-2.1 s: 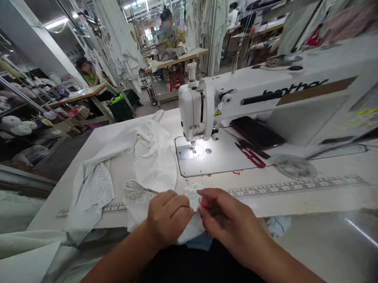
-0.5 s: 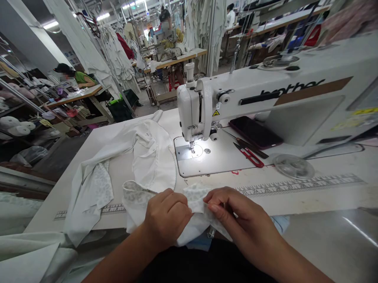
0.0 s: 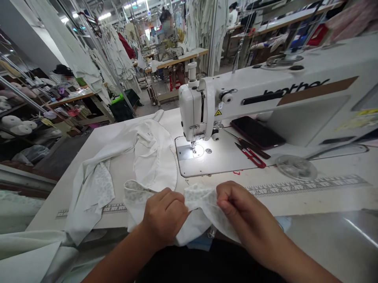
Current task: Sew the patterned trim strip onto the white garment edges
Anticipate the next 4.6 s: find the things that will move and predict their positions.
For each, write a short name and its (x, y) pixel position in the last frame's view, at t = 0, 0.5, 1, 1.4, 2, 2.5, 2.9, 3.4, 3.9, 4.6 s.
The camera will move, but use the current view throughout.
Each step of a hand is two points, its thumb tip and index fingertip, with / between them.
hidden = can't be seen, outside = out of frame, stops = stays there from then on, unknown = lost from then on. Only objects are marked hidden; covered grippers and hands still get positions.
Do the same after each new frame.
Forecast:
left hand: (187, 203)/(185, 216) (187, 202)/(187, 215) (190, 203)/(185, 211) (188, 204)/(184, 210) (185, 190)/(176, 195) (190, 200)/(190, 205) (196, 202)/(196, 208) (194, 203)/(193, 211) (195, 204)/(194, 211) (198, 206)/(199, 212)
right hand: (219, 198)/(223, 211) (211, 209)/(204, 208) (213, 206)/(201, 197) (211, 217)/(210, 228) (215, 210)/(214, 192) (220, 189)/(212, 184) (202, 201)/(189, 185) (204, 201)/(201, 195) (204, 200)/(205, 196) (204, 202)/(206, 198)

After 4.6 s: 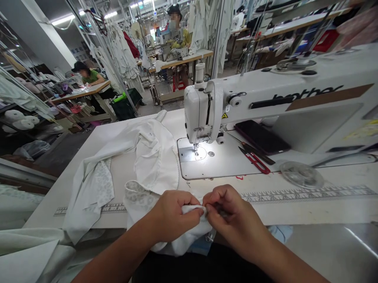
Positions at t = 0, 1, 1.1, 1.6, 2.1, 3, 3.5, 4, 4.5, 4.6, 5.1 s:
left hand: (201, 211)/(201, 217) (199, 204)/(202, 215) (199, 205)/(204, 214) (190, 201)/(193, 209) (195, 205)/(206, 211) (182, 193)/(184, 201) (177, 195)/(177, 200) (193, 201)/(190, 205) (194, 216)/(196, 228) stops
right hand: (206, 207)/(209, 203) (213, 209)/(204, 205) (214, 209)/(204, 209) (232, 198)/(229, 202) (213, 209)/(207, 199) (269, 195)/(277, 205) (213, 203)/(210, 212) (218, 211)/(203, 205) (220, 218)/(206, 207) (213, 213)/(203, 201) (208, 214)/(203, 200)

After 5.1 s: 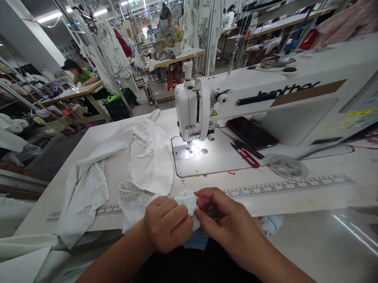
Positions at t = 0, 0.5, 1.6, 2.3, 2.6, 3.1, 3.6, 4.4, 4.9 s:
left hand: (185, 213)/(187, 225) (184, 208)/(188, 222) (183, 193)/(186, 194) (188, 202)/(189, 205) (190, 202)/(188, 206) (194, 208)/(194, 210) (194, 208)/(196, 210) (196, 211)/(197, 210) (196, 211)/(196, 211)
right hand: (200, 209)/(195, 196) (203, 204)/(197, 195) (245, 202)/(237, 189) (205, 198)/(198, 191) (212, 201)/(202, 185) (206, 206)/(198, 194) (206, 206)/(202, 197) (206, 206)/(206, 200) (207, 204)/(210, 201)

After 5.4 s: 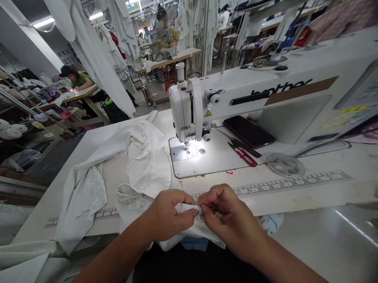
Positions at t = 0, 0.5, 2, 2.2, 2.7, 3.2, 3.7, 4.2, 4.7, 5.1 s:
left hand: (194, 212)/(194, 213) (194, 210)/(196, 211) (181, 203)/(183, 207) (184, 204)/(186, 209) (186, 207)/(189, 210) (164, 192)/(166, 197) (169, 197)/(172, 201) (187, 200)/(187, 201) (185, 205)/(189, 212) (183, 207)/(188, 212)
right hand: (204, 205)/(208, 203) (206, 207)/(197, 208) (231, 193)/(228, 195) (224, 203)/(219, 195) (214, 209)/(206, 219) (266, 187)/(273, 196) (193, 195)/(192, 205) (198, 201)/(189, 201) (202, 207)/(196, 201) (196, 206)/(193, 197)

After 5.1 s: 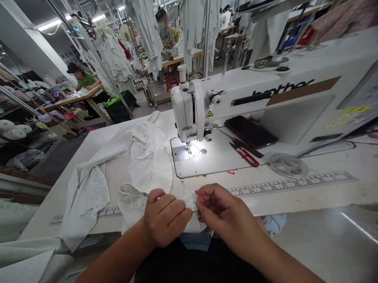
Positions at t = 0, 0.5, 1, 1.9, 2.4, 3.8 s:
right hand: (198, 205)/(195, 196) (195, 208)/(195, 195) (193, 207)/(195, 195) (193, 204)/(196, 194) (193, 205)/(197, 196) (215, 204)/(223, 210)

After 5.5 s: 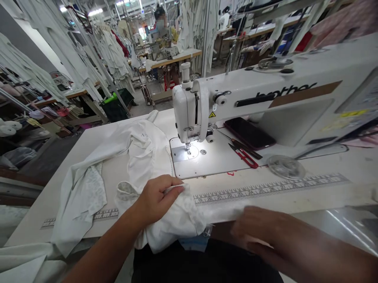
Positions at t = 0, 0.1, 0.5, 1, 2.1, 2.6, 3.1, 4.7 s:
white garment with patterned trim: (142, 177) (142, 177) (144, 176) (144, 176) (143, 176) (144, 175) (145, 175) (115, 202)
left hand: (180, 187)/(184, 190) (184, 189)/(187, 192) (190, 196)/(188, 203) (190, 200)/(188, 204) (190, 201)/(190, 205) (189, 200)/(188, 205) (189, 201)/(190, 205) (145, 169)/(149, 170)

